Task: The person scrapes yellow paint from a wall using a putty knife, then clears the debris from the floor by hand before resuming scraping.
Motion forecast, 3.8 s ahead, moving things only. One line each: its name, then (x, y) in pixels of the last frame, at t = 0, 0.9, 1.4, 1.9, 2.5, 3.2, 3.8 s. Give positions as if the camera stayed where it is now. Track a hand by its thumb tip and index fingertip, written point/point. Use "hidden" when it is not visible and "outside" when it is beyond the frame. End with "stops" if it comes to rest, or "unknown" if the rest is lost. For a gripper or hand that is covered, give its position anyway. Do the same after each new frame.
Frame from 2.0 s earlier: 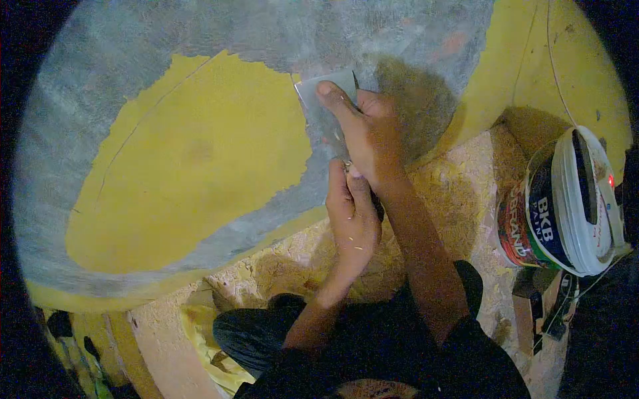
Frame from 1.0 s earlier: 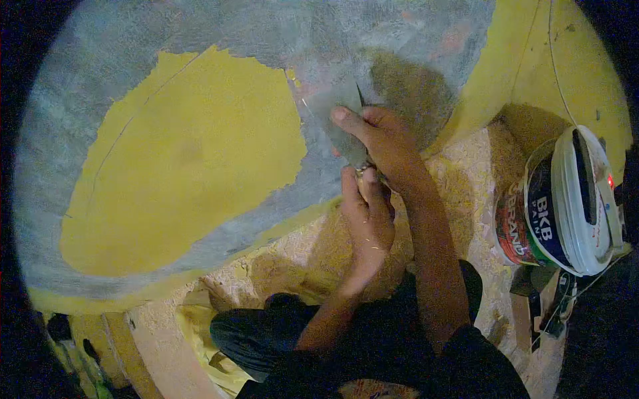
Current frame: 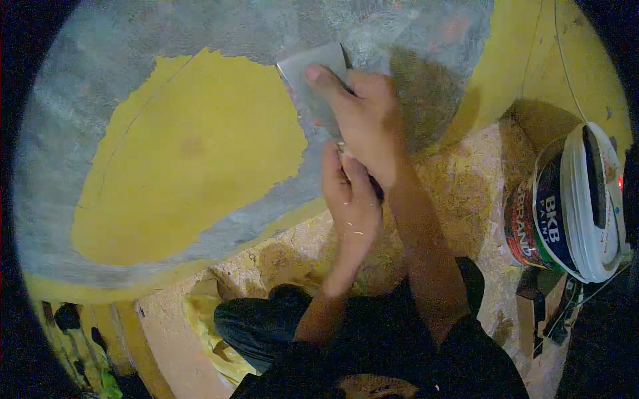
metal putty knife with wooden handle: (323, 108) (328, 116) (337, 134) (337, 137) (333, 143) (333, 151) (331, 145)
left hand: (351, 149)/(357, 149) (358, 156)/(365, 163) (361, 169)/(366, 174) (359, 171)/(366, 178) (351, 176)/(356, 184) (354, 184)/(362, 194) (347, 179)/(355, 192)
right hand: (314, 74)/(320, 98) (310, 88)/(318, 108) (320, 107)/(330, 128) (325, 115)/(345, 135) (318, 122)/(328, 139) (318, 126)/(323, 137) (315, 116)/(318, 126)

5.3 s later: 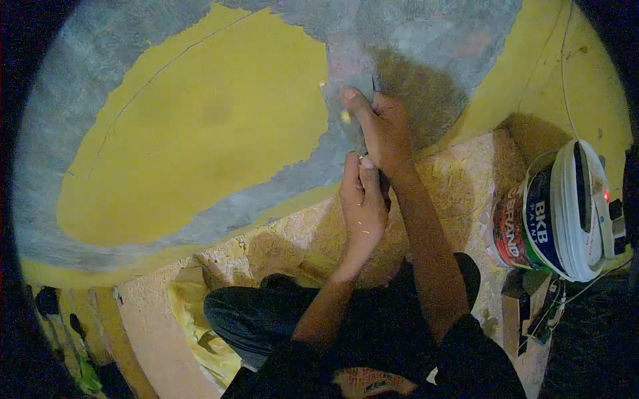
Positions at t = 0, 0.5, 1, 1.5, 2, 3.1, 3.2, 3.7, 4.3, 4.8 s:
metal putty knife with wooden handle: (353, 125) (352, 131) (355, 121) (354, 132) (355, 120) (352, 112) (353, 126) (356, 113) (357, 118) (358, 102)
left hand: (367, 161)/(374, 172) (366, 165)/(372, 177) (369, 163)/(376, 173) (365, 165)/(373, 179) (368, 159)/(374, 169) (364, 151)/(371, 164) (364, 158)/(370, 170) (367, 154)/(374, 168) (368, 154)/(375, 168) (369, 145)/(374, 163)
right hand: (345, 96)/(344, 112) (345, 102)/(349, 124) (347, 93)/(353, 116) (347, 100)/(353, 122) (346, 87)/(347, 105) (342, 74)/(351, 105) (349, 86)/(351, 117) (349, 75)/(354, 105) (353, 78)/(351, 91) (349, 66)/(364, 97)

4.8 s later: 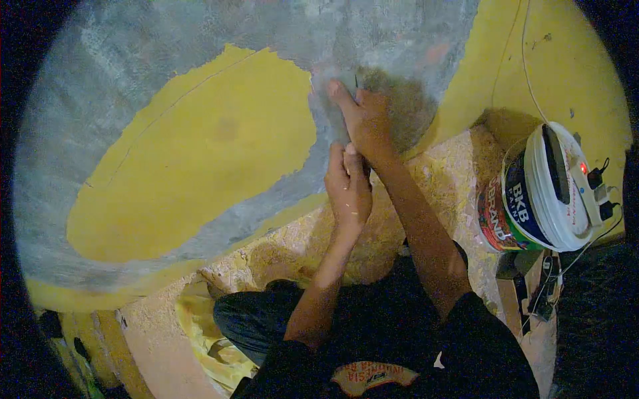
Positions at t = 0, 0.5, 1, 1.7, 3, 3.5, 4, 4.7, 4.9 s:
metal putty knife with wooden handle: (339, 116) (337, 133) (335, 122) (337, 127) (335, 102) (338, 125) (337, 114) (332, 98) (339, 119)
left hand: (351, 149)/(357, 164) (349, 160)/(355, 174) (348, 155)/(354, 170) (350, 155)/(355, 170) (349, 138)/(354, 154) (350, 153)/(356, 169) (350, 147)/(356, 161) (344, 130)/(353, 148) (349, 146)/(356, 161)
right hand: (330, 87)/(344, 111) (329, 100)/(333, 124) (326, 91)/(336, 112) (327, 95)/(336, 120) (318, 67)/(334, 93) (326, 92)/(339, 108) (322, 79)/(337, 101) (319, 57)/(334, 87) (322, 78)/(339, 105)

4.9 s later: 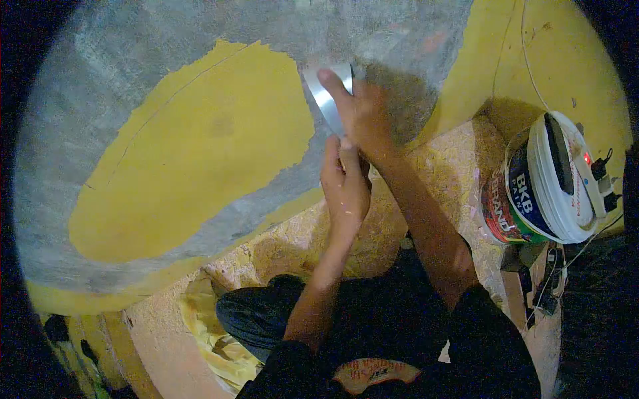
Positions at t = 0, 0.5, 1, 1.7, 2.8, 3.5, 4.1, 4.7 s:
metal putty knife with wooden handle: (335, 110) (335, 110) (320, 88) (323, 94) (312, 191) (306, 220) (309, 223) (331, 196)
left hand: (347, 137)/(355, 153) (348, 140)/(358, 155) (332, 122)/(340, 139) (338, 126)/(346, 143) (314, 217)/(308, 203) (321, 217)/(314, 198) (327, 228)/(327, 213) (326, 223)/(323, 213)
right hand: (317, 68)/(336, 95) (318, 78)/(338, 97) (303, 51)/(328, 76) (307, 54)/(325, 79) (308, 185)/(310, 182) (304, 225)/(309, 218) (307, 228)/(311, 220) (325, 204)/(327, 195)

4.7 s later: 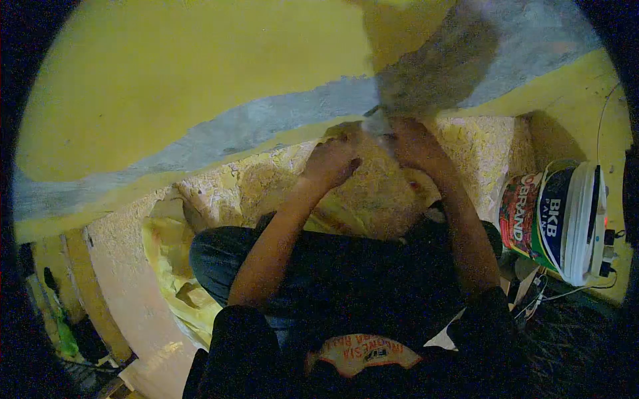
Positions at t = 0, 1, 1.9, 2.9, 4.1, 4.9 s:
metal putty knife with wooden handle: (384, 134) (388, 141) (350, 183) (354, 179) (377, 157) (386, 148)
left hand: (356, 164)/(353, 150) (363, 156)/(361, 141) (348, 174)/(349, 164) (347, 161)/(346, 150) (378, 133)/(379, 124) (374, 161)/(373, 156)
right hand: (375, 141)/(378, 131) (385, 144)/(387, 136) (351, 184)/(354, 176) (348, 187)/(358, 180) (360, 145)/(355, 129) (370, 146)/(372, 132)

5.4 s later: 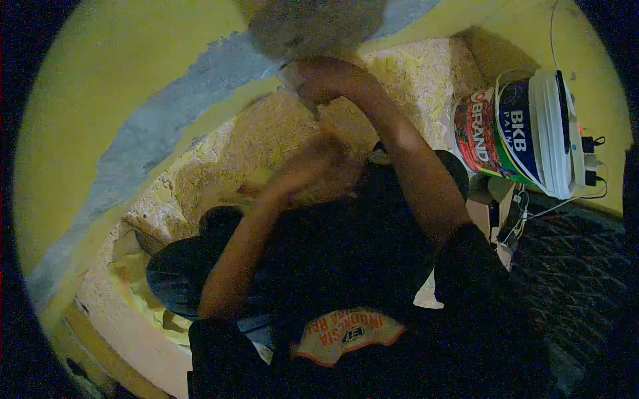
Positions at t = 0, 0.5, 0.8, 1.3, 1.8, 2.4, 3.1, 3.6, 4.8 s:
metal putty knife with wooden handle: (304, 95) (299, 97) (299, 101) (309, 100) (309, 94) (302, 97) (247, 88) (249, 81) (259, 81)
left hand: (338, 156)/(337, 148) (364, 183)/(369, 196) (354, 204)/(351, 203) (353, 276)/(358, 268) (338, 190)/(330, 164) (280, 183)/(282, 151) (271, 127)/(283, 126) (264, 117)/(275, 123) (273, 114)/(280, 126)
right hand: (305, 97)/(310, 90) (347, 108)/(350, 104) (329, 100)/(333, 98) (302, 106)/(304, 103) (307, 104)/(305, 101) (302, 100)/(304, 93) (246, 74)/(249, 87) (250, 67)/(245, 82) (260, 58)/(255, 75)

